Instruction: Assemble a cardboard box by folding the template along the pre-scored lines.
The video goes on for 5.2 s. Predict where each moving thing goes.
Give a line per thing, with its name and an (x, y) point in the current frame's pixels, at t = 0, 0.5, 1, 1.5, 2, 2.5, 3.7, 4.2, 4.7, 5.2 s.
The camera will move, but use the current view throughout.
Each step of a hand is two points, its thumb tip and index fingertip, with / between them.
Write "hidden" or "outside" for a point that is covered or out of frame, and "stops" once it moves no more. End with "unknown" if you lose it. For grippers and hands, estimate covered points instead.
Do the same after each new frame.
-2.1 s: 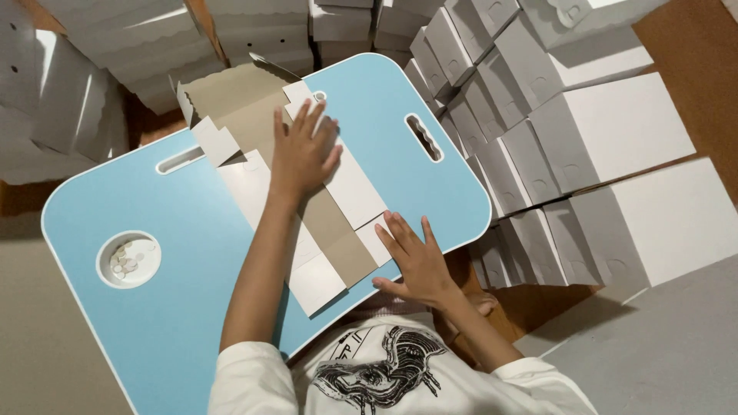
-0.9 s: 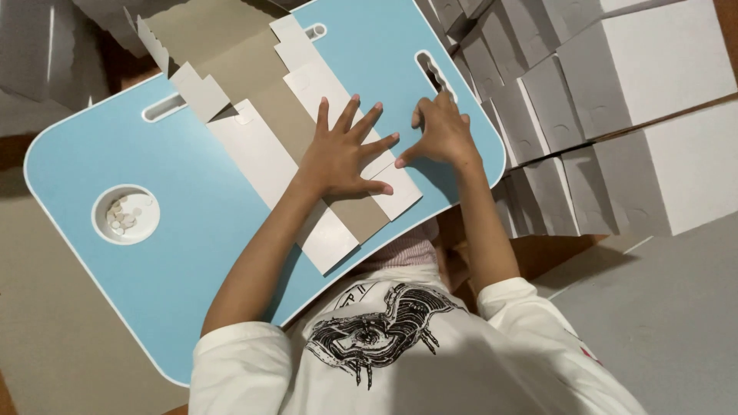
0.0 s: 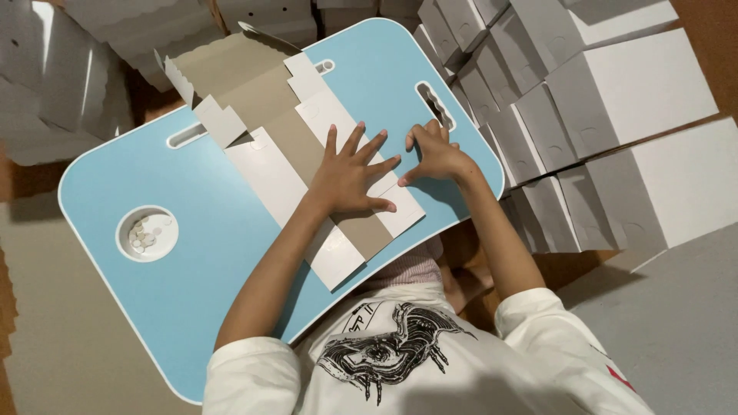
white and brown cardboard box template: (308, 156) (307, 154) (307, 154) (306, 153) (306, 152) (305, 155) (301, 151) (299, 154) (305, 149) (284, 168)
left hand: (401, 210)/(398, 162) (398, 207)/(396, 161) (399, 208)/(396, 161) (397, 207)/(396, 161) (396, 205)/(395, 160) (395, 206)/(393, 158) (398, 218)/(384, 129) (395, 221)/(383, 129) (378, 260)/(398, 165) (269, 293)/(330, 242)
right hand: (403, 187)/(409, 152) (402, 185)/(415, 157) (407, 190)/(423, 162) (415, 202)/(432, 178) (425, 217)/(438, 192) (411, 202)/(430, 181) (414, 209)/(388, 161) (395, 195)/(391, 170) (385, 236)/(375, 163) (338, 312)/(318, 283)

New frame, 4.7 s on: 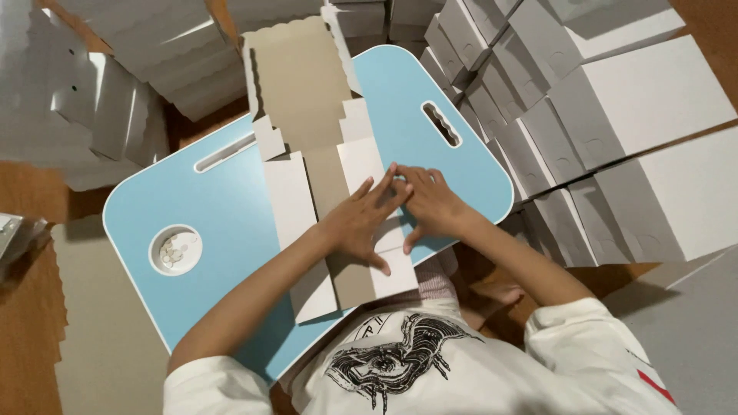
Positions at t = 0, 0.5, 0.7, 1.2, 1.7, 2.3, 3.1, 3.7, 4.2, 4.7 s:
white and brown cardboard box template: (324, 173) (305, 191) (308, 219) (306, 214) (307, 211) (309, 197) (306, 201) (307, 198) (308, 197) (308, 190)
left hand: (395, 278)/(412, 185) (290, 311)/(348, 261) (279, 360)/(291, 287) (295, 359)/(254, 353) (247, 349)/(235, 341) (312, 290)/(307, 287) (288, 312)/(295, 296) (293, 314)/(303, 300) (300, 309)/(304, 304) (311, 318)/(309, 292)
right hand: (402, 255)/(391, 183) (356, 330)/(337, 301) (325, 329)/(296, 303) (296, 317)/(283, 264) (306, 304)/(313, 284) (323, 284)/(320, 292) (312, 302)/(312, 305) (323, 313)/(324, 318) (317, 300)/(325, 310) (318, 324)/(312, 309)

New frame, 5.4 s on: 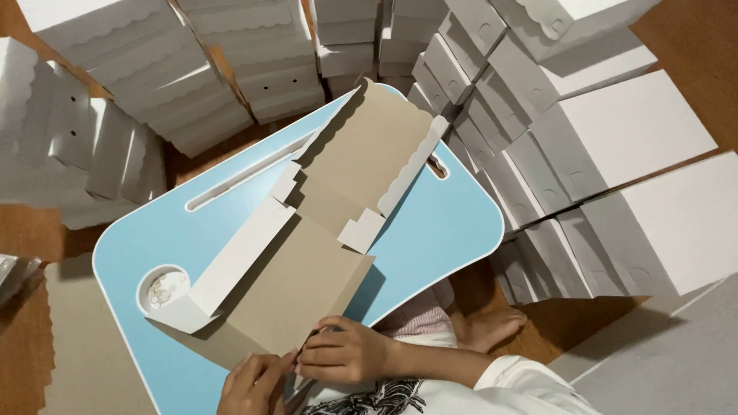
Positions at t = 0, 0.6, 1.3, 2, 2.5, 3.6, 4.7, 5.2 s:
white and brown cardboard box template: (317, 236) (328, 228) (321, 236) (322, 239) (320, 236) (321, 228) (322, 221) (313, 231)
left hand: (273, 376)/(297, 351) (279, 327)/(285, 318) (262, 334)/(257, 305) (265, 341)/(250, 310) (265, 332)/(260, 316) (277, 322)/(274, 316) stops
right hand: (303, 369)/(297, 369) (277, 336)/(288, 348) (268, 341)/(266, 348) (268, 332)/(272, 334) (270, 333)/(275, 338) (281, 323)/(269, 325) (387, 212)/(376, 217) (357, 259)/(336, 262)

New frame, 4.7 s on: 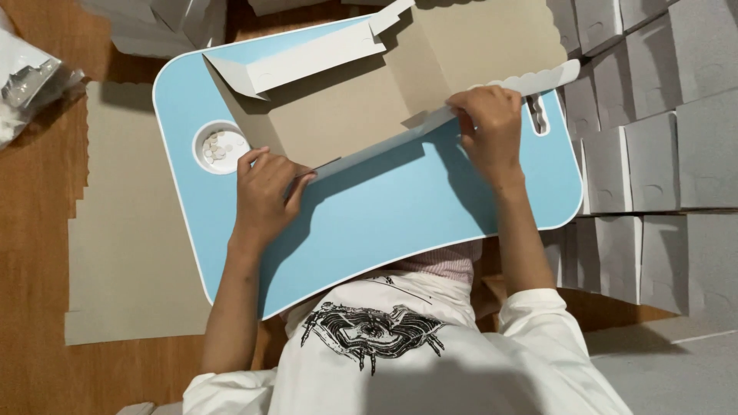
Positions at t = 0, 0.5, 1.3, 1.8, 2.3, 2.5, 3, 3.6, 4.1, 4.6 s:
white and brown cardboard box template: (392, 88) (382, 92) (387, 82) (382, 79) (366, 85) (365, 81) (369, 79) (377, 78) stops
left hand: (314, 174)/(309, 175) (314, 175)/(310, 173) (302, 36)/outside (306, 88)/(299, 22) (195, 31)/(173, 24) (188, 29)/(169, 27) (308, 52)/(283, 30) outside outside (351, 6)/outside
right hand: (459, 108)/(449, 106) (415, 141)/(396, 134) (424, 136)/(409, 141) (416, 133)/(404, 138) (412, 134)/(401, 140) (415, 135)/(400, 141) (413, 135)/(399, 141) (434, 145)/(411, 145) (435, 148)/(409, 145) (429, 144)/(408, 147)

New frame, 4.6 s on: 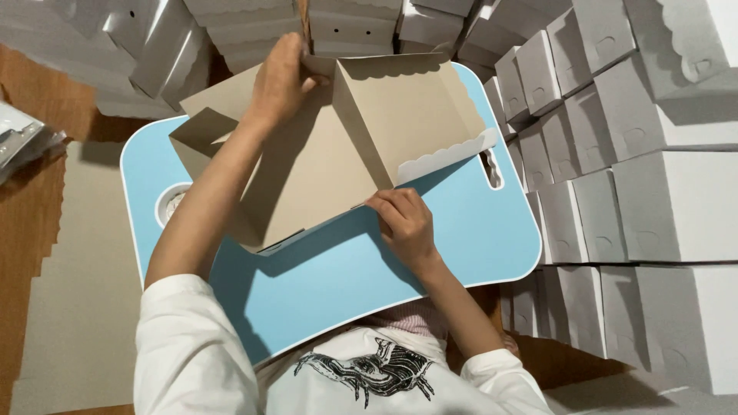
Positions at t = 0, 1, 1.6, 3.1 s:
left hand: (322, 80)/(300, 61) (321, 88)/(306, 66) (311, 99)/(297, 69) (366, 189)/(366, 193)
right hand: (390, 199)/(371, 202) (389, 198)/(369, 201) (382, 197)/(365, 203) (374, 199)/(374, 209)

